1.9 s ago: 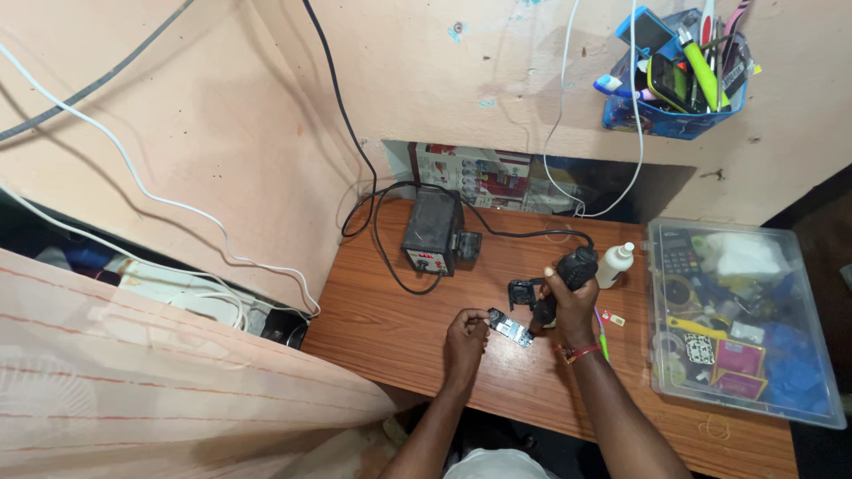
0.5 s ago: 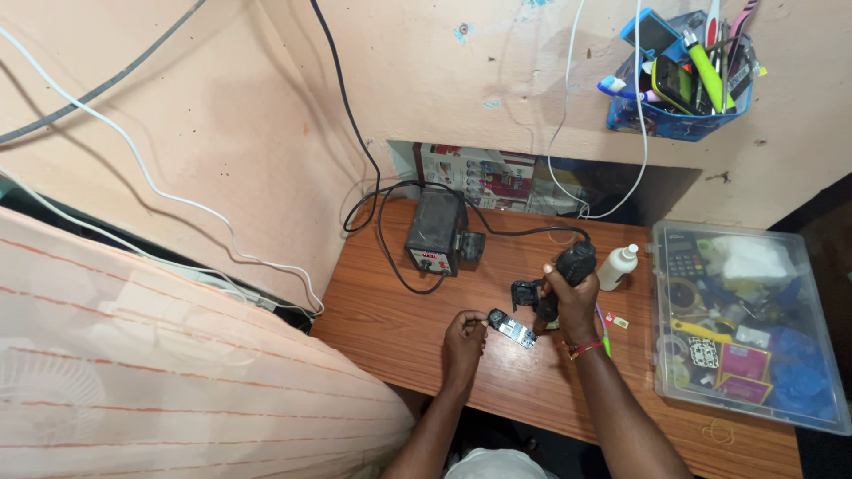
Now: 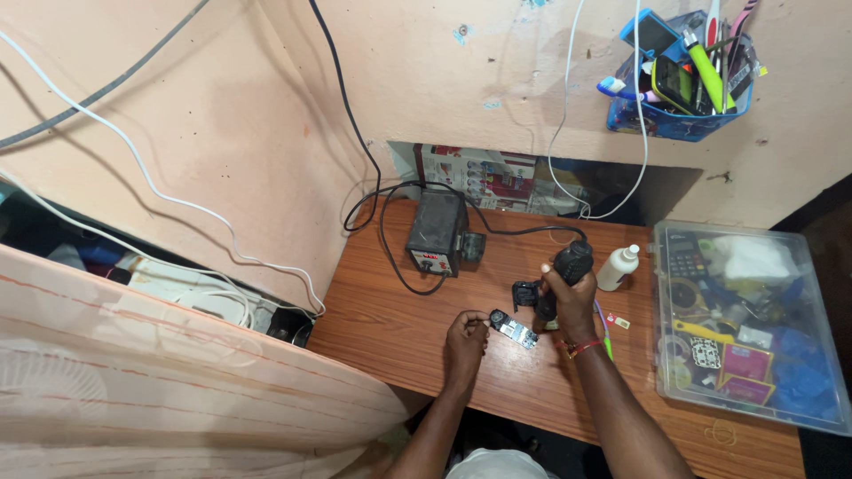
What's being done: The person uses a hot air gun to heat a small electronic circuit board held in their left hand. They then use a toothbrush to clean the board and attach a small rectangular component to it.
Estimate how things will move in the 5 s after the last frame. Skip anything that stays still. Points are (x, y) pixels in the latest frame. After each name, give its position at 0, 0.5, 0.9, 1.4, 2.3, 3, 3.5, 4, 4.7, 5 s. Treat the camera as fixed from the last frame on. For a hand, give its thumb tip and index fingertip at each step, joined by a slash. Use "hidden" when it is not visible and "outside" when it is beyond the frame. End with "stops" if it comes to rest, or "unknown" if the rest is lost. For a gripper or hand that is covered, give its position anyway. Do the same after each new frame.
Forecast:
black corded hot air gun: (566, 277) (564, 276) (560, 277) (559, 278) (553, 273) (541, 266) (540, 266) (538, 271) (548, 282) (549, 287)
right hand: (543, 267)/(549, 268) (542, 267)/(548, 266) (540, 269)/(545, 265) (536, 271)/(542, 270) (530, 265)/(537, 266) (520, 260)/(527, 257) (520, 261)/(526, 258) (519, 264)/(527, 257) (526, 277)/(533, 276) (528, 279)/(535, 275)

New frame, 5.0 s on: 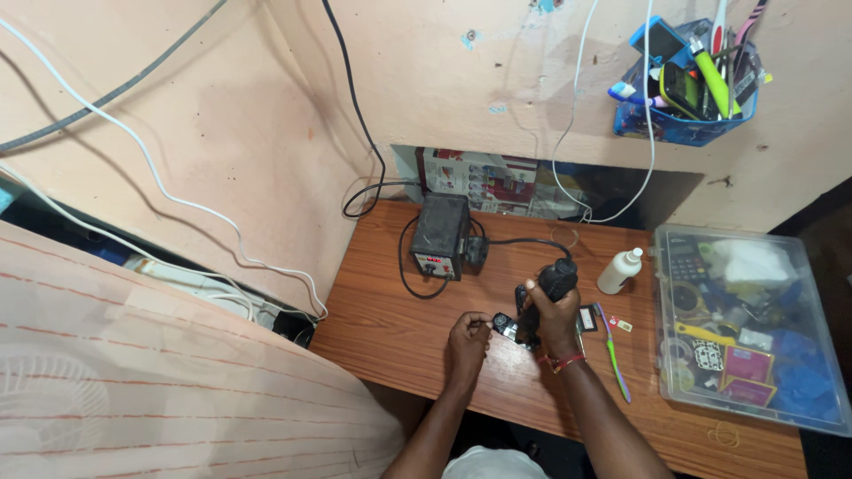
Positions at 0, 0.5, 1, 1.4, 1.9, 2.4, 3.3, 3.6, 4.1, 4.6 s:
black corded hot air gun: (550, 291) (560, 291) (561, 292) (565, 292) (568, 291) (566, 288) (567, 281) stops
right hand: (529, 283)/(536, 279) (538, 283)/(544, 282) (539, 285)/(545, 284) (544, 285)/(552, 281) (547, 283)/(555, 275) (545, 278)/(552, 270) (545, 275)/(552, 269) (541, 272)/(549, 270) stops

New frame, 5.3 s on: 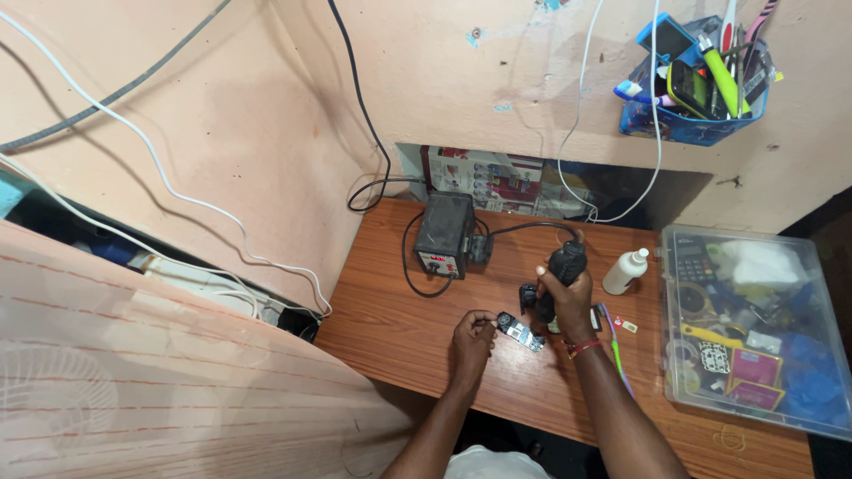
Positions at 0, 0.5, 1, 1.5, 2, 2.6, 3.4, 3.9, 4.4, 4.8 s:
black corded hot air gun: (560, 277) (553, 275) (551, 276) (547, 270) (544, 270) (541, 279) (549, 282) (551, 291) (561, 290) (565, 294)
right hand: (539, 270)/(544, 264) (532, 273)/(539, 264) (530, 272)/(539, 264) (526, 264)/(535, 258) (524, 264)/(532, 256) (522, 273)/(529, 263) (531, 278)/(538, 270) (530, 284)/(537, 277) (542, 283)/(549, 275) (544, 289)/(549, 280)

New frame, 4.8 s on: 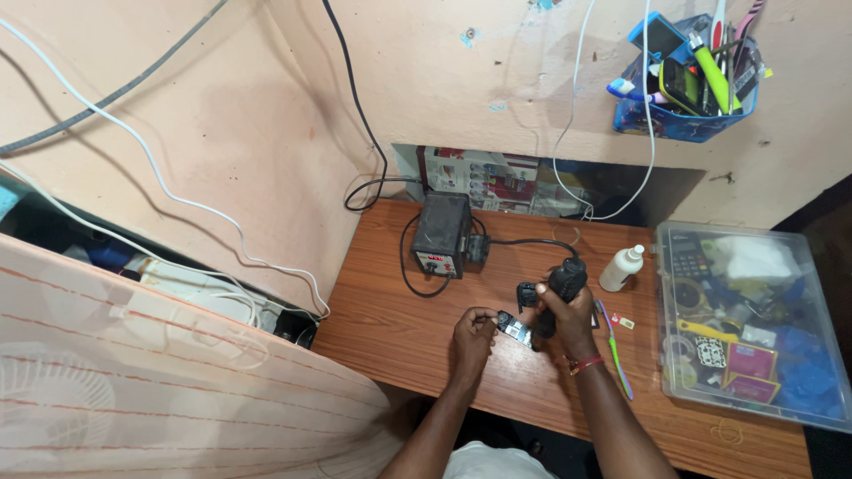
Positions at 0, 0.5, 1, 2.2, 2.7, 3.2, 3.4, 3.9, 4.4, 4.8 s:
black corded hot air gun: (560, 291) (561, 288) (558, 288) (557, 282) (556, 279) (557, 279) (556, 277) (552, 273) (543, 271) (544, 273)
left hand: (496, 321)/(496, 317) (497, 323)/(498, 318) (497, 324)/(498, 322) (492, 325)/(493, 321) (491, 325)/(492, 320) (490, 321)/(490, 318) (489, 320)/(490, 317) (486, 319)/(486, 316) stops
right hand: (540, 287)/(544, 278) (539, 284)/(546, 273) (535, 284)/(542, 277) (535, 277)/(544, 271) (533, 272)/(544, 271) (535, 272)/(546, 266) (535, 271)/(544, 267) (532, 267)/(541, 262) (523, 264)/(532, 264) (523, 266)/(530, 259)

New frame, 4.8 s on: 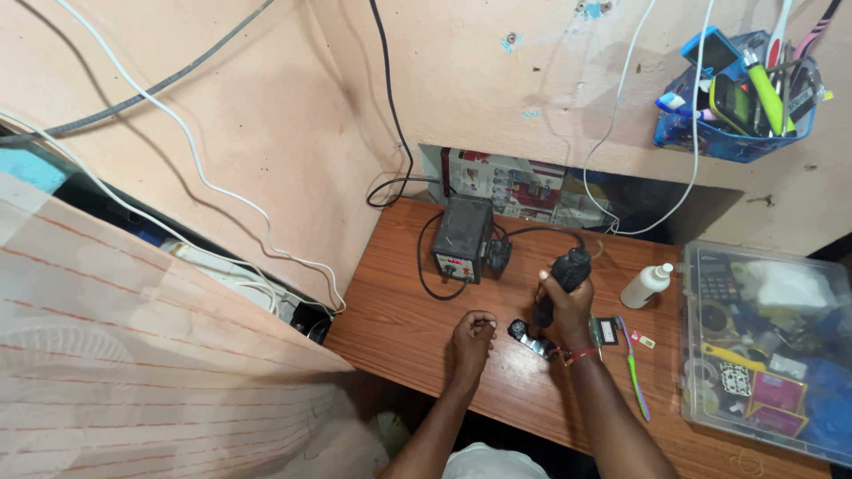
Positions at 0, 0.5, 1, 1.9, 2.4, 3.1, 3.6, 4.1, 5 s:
black corded hot air gun: (563, 282) (565, 290) (568, 291) (578, 296) (584, 295) (584, 298) (586, 297) (574, 299) (575, 297)
left hand: (494, 324)/(493, 320) (497, 322)/(497, 319) (500, 321)/(500, 320) (506, 325)/(507, 321) (510, 327)/(510, 322) (517, 327)/(519, 322) (525, 321)/(524, 319) (480, 253)/(439, 227) (476, 258)/(437, 229)
right hand: (542, 273)/(550, 267) (545, 283)/(554, 275) (547, 284)/(556, 275) (556, 290)/(564, 282) (562, 289)/(569, 279) (561, 292)/(567, 283) (564, 291)/(574, 283) (552, 291)/(560, 282) (554, 290)/(560, 281)

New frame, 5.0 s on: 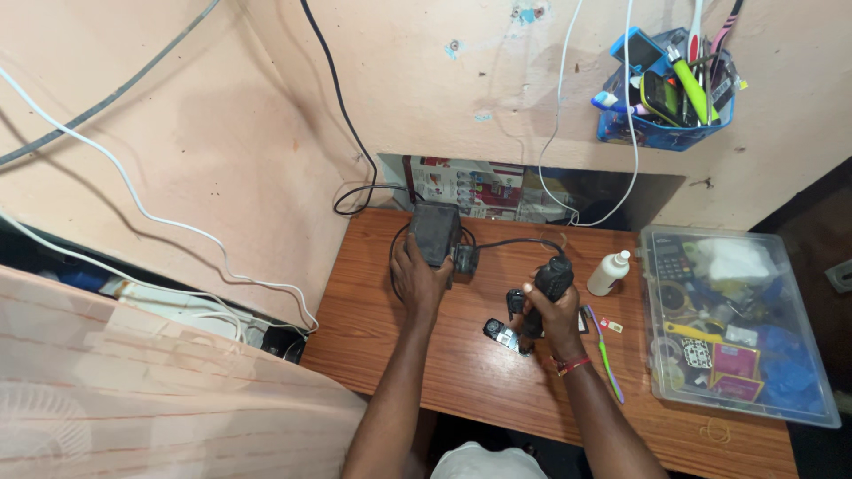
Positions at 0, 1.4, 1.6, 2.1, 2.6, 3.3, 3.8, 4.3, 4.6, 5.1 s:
left hand: (449, 260)/(409, 233) (477, 277)/(478, 269) (479, 277)/(480, 268) (483, 277)/(484, 268) (485, 276)/(485, 267) (484, 274)/(485, 267) (480, 274)/(481, 266) (478, 276)/(477, 268) (473, 274)/(473, 265) (466, 273)/(467, 264)

